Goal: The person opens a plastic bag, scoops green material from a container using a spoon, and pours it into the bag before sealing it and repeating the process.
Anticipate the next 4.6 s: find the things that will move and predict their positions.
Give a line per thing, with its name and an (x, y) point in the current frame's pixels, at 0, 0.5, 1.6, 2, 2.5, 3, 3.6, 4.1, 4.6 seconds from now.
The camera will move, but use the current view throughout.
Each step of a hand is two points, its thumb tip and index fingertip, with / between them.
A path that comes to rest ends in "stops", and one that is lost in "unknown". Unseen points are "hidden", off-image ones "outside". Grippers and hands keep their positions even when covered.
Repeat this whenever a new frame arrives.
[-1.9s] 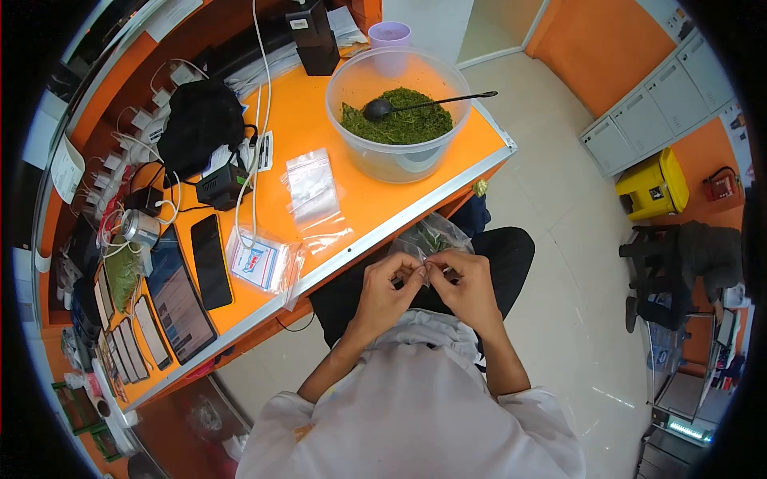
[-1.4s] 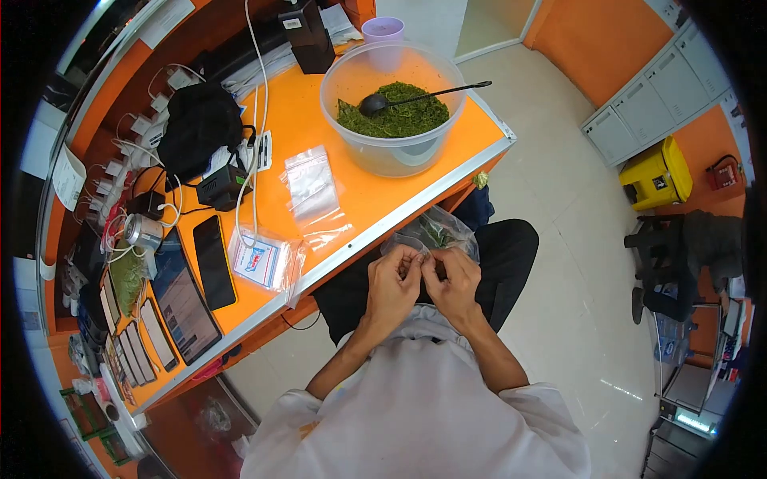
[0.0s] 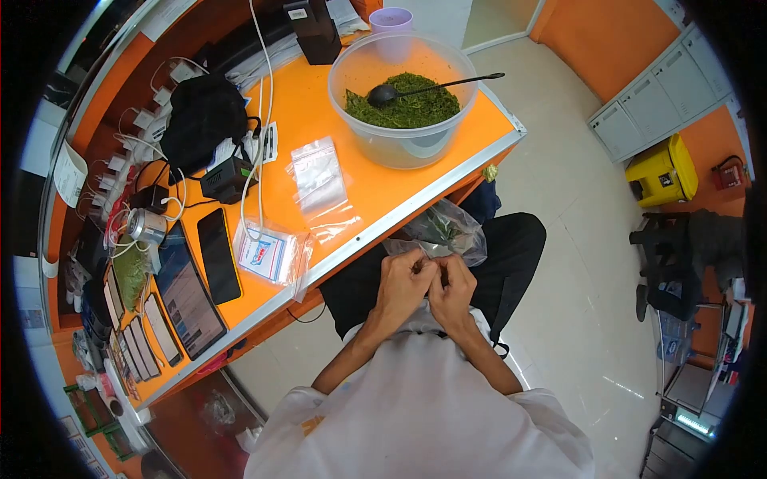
black long-handled spoon: (428, 89) (428, 89) (428, 89) (428, 89) (428, 89) (425, 85) (438, 105) (450, 85) (461, 69)
small clear zip bag: (430, 261) (430, 265) (444, 260) (456, 271) (419, 246) (385, 212) (401, 223) (342, 203) (321, 100)
left hand: (430, 259)/(424, 266) (424, 269)/(419, 275) (419, 240)/(423, 243) (462, 291)/(461, 240) (438, 279)/(427, 214) (409, 229)/(385, 173) (426, 216)/(396, 169) (374, 214)/(345, 164) (330, 135)/(306, 65)
right hand: (433, 263)/(435, 263) (439, 263)/(441, 263) (455, 272)/(455, 249) (469, 287)/(470, 261) (479, 222)/(475, 196) (444, 77)/(430, 76) (432, 107)/(421, 108) (461, 79)/(461, 86) (475, 66)/(485, 70)

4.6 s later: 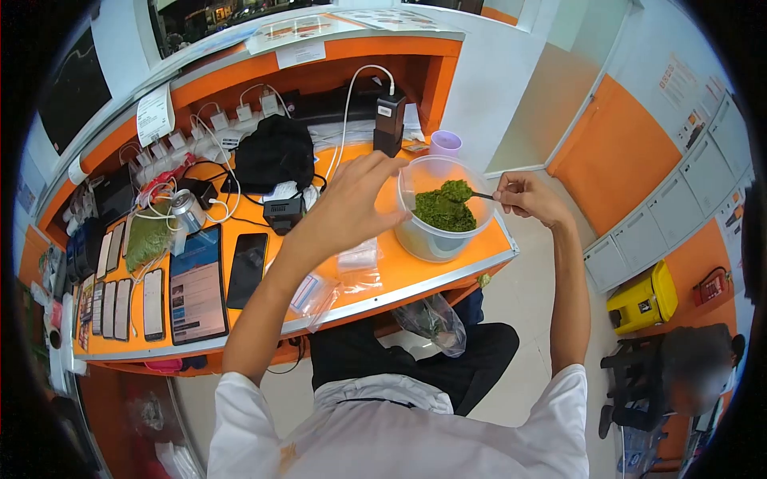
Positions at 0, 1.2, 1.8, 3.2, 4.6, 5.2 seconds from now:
black long-handled spoon: (485, 196) (471, 173) (477, 170) (460, 215) stops
small clear zip bag: (404, 192) (451, 168) (457, 167) (447, 186) (474, 269) (439, 328)
left hand: (402, 216)/(403, 165) (450, 187)/(460, 138) (472, 182)/(469, 153) (463, 197)/(482, 146) (469, 254)/(472, 250) (436, 316)/(443, 316)
right hand: (495, 196)/(501, 201) (482, 178)/(482, 174) (493, 174)/(490, 169) (484, 163)/(475, 154) (483, 258)/(483, 250) (452, 322)/(455, 320)

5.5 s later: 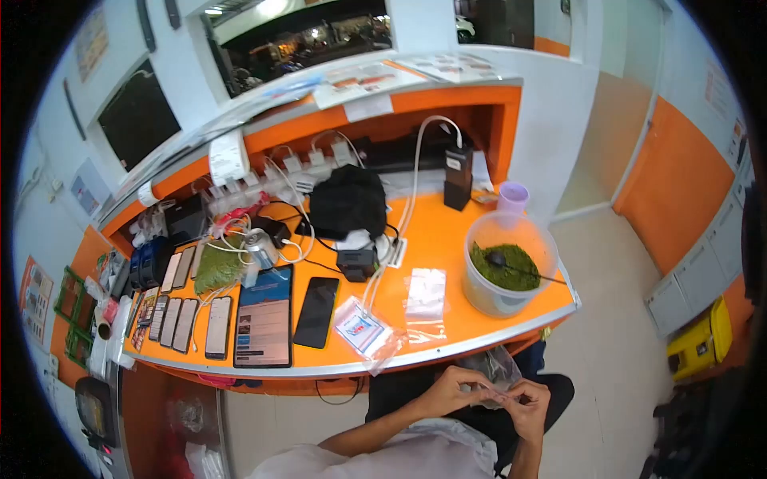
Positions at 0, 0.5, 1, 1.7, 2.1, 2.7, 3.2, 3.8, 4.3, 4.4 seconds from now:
small clear zip bag: (496, 396) (490, 385) (470, 374) hidden hidden hidden hidden hidden hidden hidden
small clear zip bag: (424, 328) (424, 328) (424, 328) (424, 328) (424, 328) (461, 371) (470, 379) (473, 388) (476, 390) (479, 394)
left hand: (489, 390)/(493, 389) (481, 382)/(486, 379) (473, 387)/(472, 381) (470, 373)/(467, 373) (442, 401)/(443, 398) (429, 355)/(456, 364) (457, 387)/(458, 391) (455, 386)/(458, 386) (470, 383)/(470, 385) (474, 387)/(472, 390)
right hand: (497, 396)/(503, 397) (507, 402)/(505, 403) (494, 354)/(492, 350) (488, 360)/(489, 354) (444, 345)/(442, 333) (493, 386)/(487, 375) (493, 393)/(490, 383) (500, 394)/(495, 386) (465, 393)/(471, 384) (468, 397)/(473, 387)

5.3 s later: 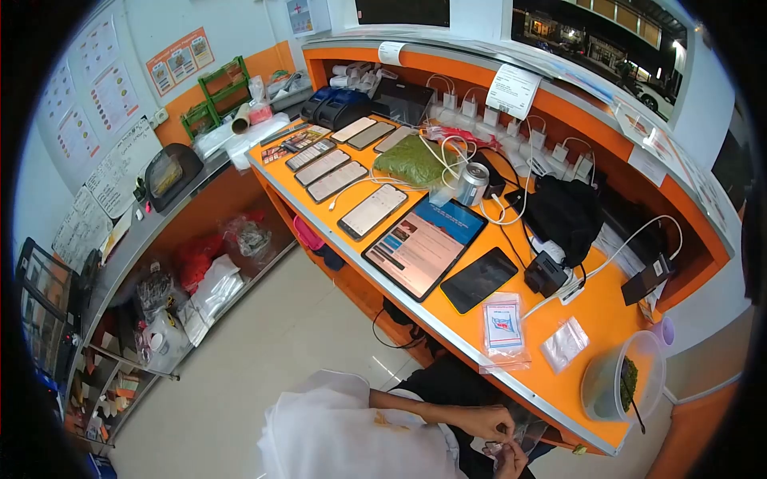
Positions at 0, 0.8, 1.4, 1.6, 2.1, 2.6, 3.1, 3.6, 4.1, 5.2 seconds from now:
black long-handled spoon: (634, 406) (634, 406) (634, 406) (634, 406) (634, 406) (634, 406) (634, 406) (634, 406) (634, 406) (636, 382)
small clear zip bag: (496, 449) (501, 445) (501, 446) (499, 445) (497, 438) (502, 449) (512, 448) (523, 455) (526, 452) (570, 423)
left hand: (506, 443)/(501, 441) (495, 442)/(494, 437) (498, 439)/(487, 439) (495, 438)/(485, 437) (497, 433)/(498, 425) (501, 435)/(500, 435) (524, 430)/(512, 436) (513, 460)/(539, 445) (516, 468)/(549, 451) (569, 442)/(595, 412)
right hand: (505, 445)/(503, 437) (500, 442)/(501, 437) (494, 443)/(493, 448) (502, 447)/(500, 453) (497, 443)/(501, 446) (510, 455)/(522, 456) (518, 462)/(527, 452) (517, 469)/(536, 462) (528, 468)/(538, 461) (644, 391)/(643, 389)

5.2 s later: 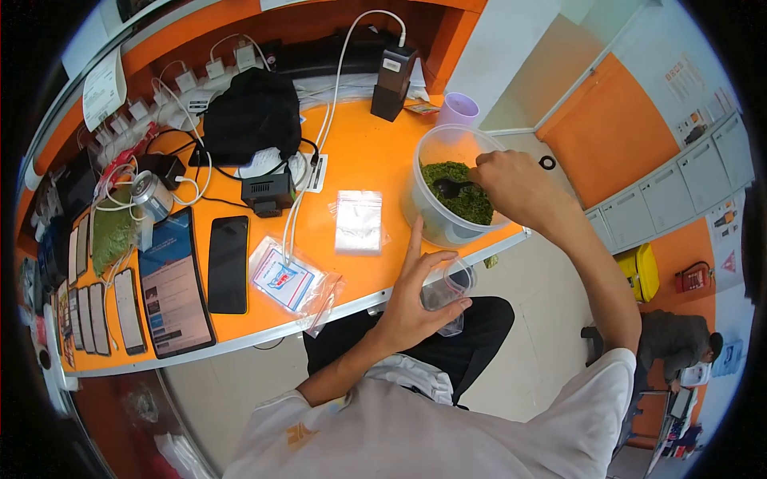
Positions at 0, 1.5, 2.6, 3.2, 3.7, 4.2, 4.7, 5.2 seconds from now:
black long-handled spoon: (473, 182) (519, 187) (525, 178) (502, 157) (506, 140) (530, 143) (556, 133) (488, 190)
small clear zip bag: (445, 285) (418, 291) (466, 156) (481, 157) (491, 143) (502, 139) (490, 132) (431, 208)
left hand: (465, 303)/(457, 257) (427, 318)/(430, 266) (466, 179)/(477, 129) (479, 179)/(490, 138) (498, 180)/(493, 120) (524, 165)/(512, 133) (514, 148)/(502, 124) (456, 179)/(465, 150)
right hand: (492, 182)/(489, 181) (528, 191)/(534, 195) (540, 186)/(545, 192) (517, 162)/(519, 166) (529, 161)/(524, 152) (561, 155)/(554, 149) (591, 151)/(584, 143) (513, 251)/(516, 237)

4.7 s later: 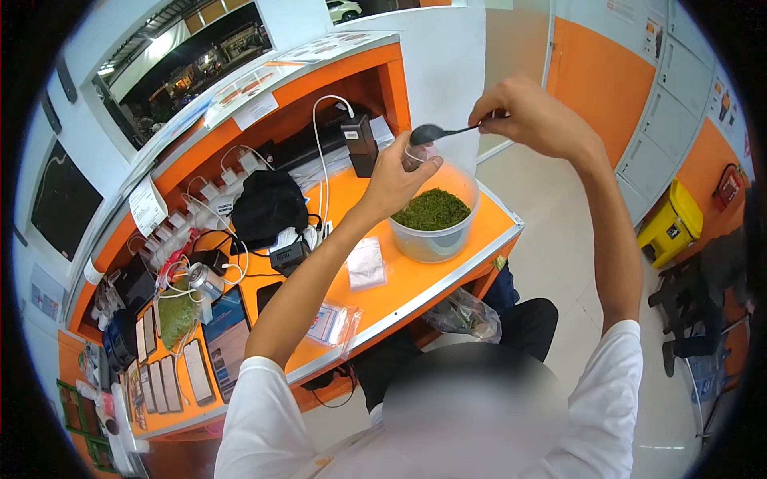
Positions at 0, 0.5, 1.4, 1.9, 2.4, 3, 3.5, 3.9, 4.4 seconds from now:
black long-handled spoon: (465, 129) (449, 201) stops
small clear zip bag: (416, 157) (370, 229) (414, 314) (423, 320) (427, 328) (463, 354) (485, 340) (478, 310) (485, 304)
left hand: (438, 159)/(426, 146) (376, 203)/(372, 181) (431, 323)/(425, 296) (437, 331)/(439, 305) (444, 340)/(442, 311) (474, 371)/(476, 340) (504, 356)/(490, 311) (492, 332)/(474, 284) (473, 301)/(473, 299)
right hand: (486, 127)/(480, 123) (470, 240)/(468, 228) (484, 444)/(495, 428) (485, 439)/(495, 427) (484, 441)/(493, 434) (479, 452)/(491, 447) (516, 373)/(520, 353) (492, 319)/(493, 313) (496, 303)/(497, 297)

